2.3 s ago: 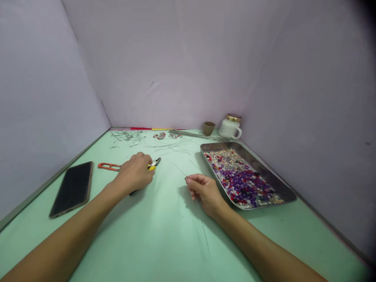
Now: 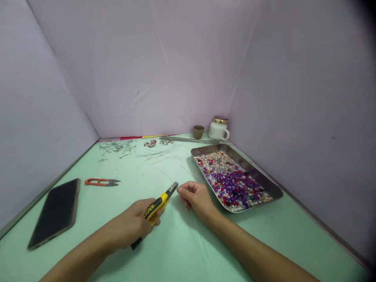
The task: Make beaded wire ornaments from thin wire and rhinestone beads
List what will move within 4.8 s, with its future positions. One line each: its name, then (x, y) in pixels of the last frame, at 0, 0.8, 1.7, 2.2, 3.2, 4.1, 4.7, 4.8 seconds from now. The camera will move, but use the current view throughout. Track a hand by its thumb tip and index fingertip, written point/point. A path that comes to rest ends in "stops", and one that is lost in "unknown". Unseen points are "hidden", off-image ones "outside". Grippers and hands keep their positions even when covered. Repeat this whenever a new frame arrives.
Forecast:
yellow and black pliers: (156, 208) (156, 218) (149, 212) (148, 212) (151, 213) (152, 207) (157, 214) (157, 215)
left hand: (145, 233)/(156, 219) (141, 243)/(150, 232) (133, 239)/(145, 219) (133, 243)/(149, 224) (138, 240)/(150, 224) (143, 234)/(151, 215) (146, 244)/(159, 226) (145, 242)/(157, 226)
right hand: (178, 188)/(181, 192) (179, 195)/(181, 202) (177, 193)/(178, 196) (179, 194)/(179, 198) (181, 193)/(178, 196) (180, 185)/(182, 193) stops

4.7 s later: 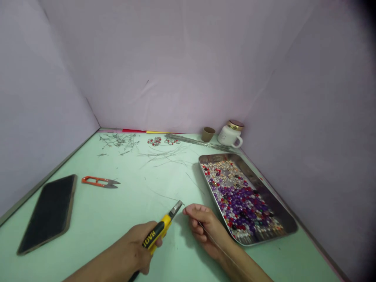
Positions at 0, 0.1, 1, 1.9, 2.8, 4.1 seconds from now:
long thin silver wire: (187, 209) (187, 209) (182, 213) (185, 211) (182, 214) (186, 217)
left hand: (143, 268)/(158, 245) (143, 266)/(156, 245) (137, 253)/(148, 243) (138, 263)/(152, 247) (134, 264)/(152, 246) (140, 255)/(155, 241)
right hand: (187, 209)/(185, 213) (186, 209)/(185, 213) (181, 212)/(181, 219) (183, 209)/(185, 215) (181, 213)/(182, 221) (183, 212)/(184, 221)

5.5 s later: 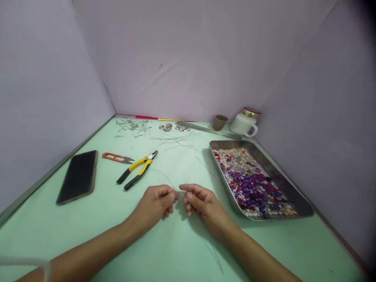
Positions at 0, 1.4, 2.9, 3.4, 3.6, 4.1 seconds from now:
long thin silver wire: (182, 195) (186, 214) (175, 198) (177, 204) (177, 204) (176, 201)
left hand: (177, 195)/(178, 203) (178, 222)/(169, 231) (175, 195)/(172, 206) (178, 203)/(175, 209) (178, 203)/(176, 211) (177, 199)/(173, 208)
right hand: (185, 194)/(181, 188) (189, 188)/(182, 187) (181, 221)/(186, 225) (179, 243)/(185, 248) (178, 242)/(185, 246) (188, 234)/(181, 239)

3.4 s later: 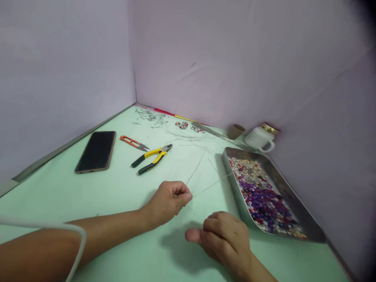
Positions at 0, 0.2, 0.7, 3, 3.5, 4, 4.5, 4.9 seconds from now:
yellow and black pliers: (153, 157) (153, 157) (153, 157) (153, 157) (153, 157) (158, 154) (176, 173) (183, 182)
long thin silver wire: (192, 197) (192, 197) (191, 194) (187, 181) (191, 184) (208, 174) (212, 173) (209, 171)
left hand: (194, 195)/(189, 201) (193, 195)/(189, 203) (192, 192)/(187, 200) (187, 177)/(182, 189) (190, 184)/(189, 186) (150, 165)/(155, 159) (165, 187)/(178, 180) (172, 199)/(189, 190)
right hand: (192, 233)/(200, 238) (192, 231)/(200, 237) (202, 227)/(196, 230) (204, 213)/(197, 197) (198, 174)/(194, 180) (211, 172)/(209, 176) (214, 169)/(211, 174) (210, 171)/(207, 176)

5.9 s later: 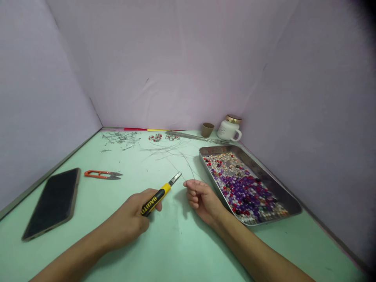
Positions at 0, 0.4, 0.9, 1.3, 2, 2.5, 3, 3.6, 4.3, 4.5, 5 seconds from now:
yellow and black pliers: (156, 198) (155, 198) (154, 199) (153, 198) (146, 191) (142, 184) (141, 183) (153, 201) stops
long thin silver wire: (187, 182) (184, 183) (185, 184) (184, 183) (185, 182) (184, 183) (180, 190) (181, 186) (181, 186) (180, 190) (180, 190)
left hand: (141, 225)/(157, 212) (138, 222)/(153, 212) (138, 225)/(153, 214) (140, 223)/(150, 212) (136, 214)/(145, 204) (130, 210)/(139, 199) (132, 205)/(139, 198) (138, 225)/(149, 217) (138, 225)/(152, 213) (140, 223)/(150, 215) (139, 224)/(149, 215)
right hand: (187, 183)/(186, 185) (187, 183)/(184, 187) (186, 185)/(186, 188) (185, 184)/(185, 187) (184, 185)/(185, 189) (184, 185)/(185, 189) (184, 186)/(184, 190) (184, 184)/(184, 189) (184, 185)/(181, 191) stops

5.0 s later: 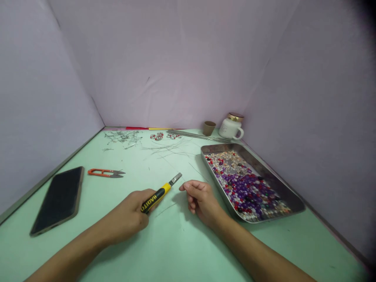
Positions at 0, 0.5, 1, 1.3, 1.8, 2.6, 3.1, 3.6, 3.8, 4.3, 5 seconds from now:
yellow and black pliers: (156, 197) (153, 194) (155, 197) (155, 197) (150, 190) (163, 205) (162, 204) (157, 200) (155, 197) (150, 190) (139, 177)
long thin silver wire: (182, 188) (181, 191) (186, 185) (187, 185) (186, 188) (190, 182) (188, 181) (186, 183) (186, 184) stops
left hand: (142, 221)/(152, 212) (139, 214)/(147, 205) (139, 223)/(157, 210) (139, 222)/(158, 208) (135, 209)/(144, 199) (146, 235)/(154, 220) (147, 231)/(156, 219) (143, 226)/(153, 215) (145, 219)/(149, 212) (141, 211)/(146, 203) (128, 199)/(133, 190)
right hand: (184, 184)/(181, 190) (184, 185)/(181, 191) (188, 184)/(187, 189) (192, 182)/(193, 186) (190, 187)/(190, 190) (192, 176)/(193, 177) (188, 178)/(189, 180) (187, 179)/(185, 188) (187, 181)/(185, 189) (186, 181)/(185, 190) (187, 182)/(187, 192)

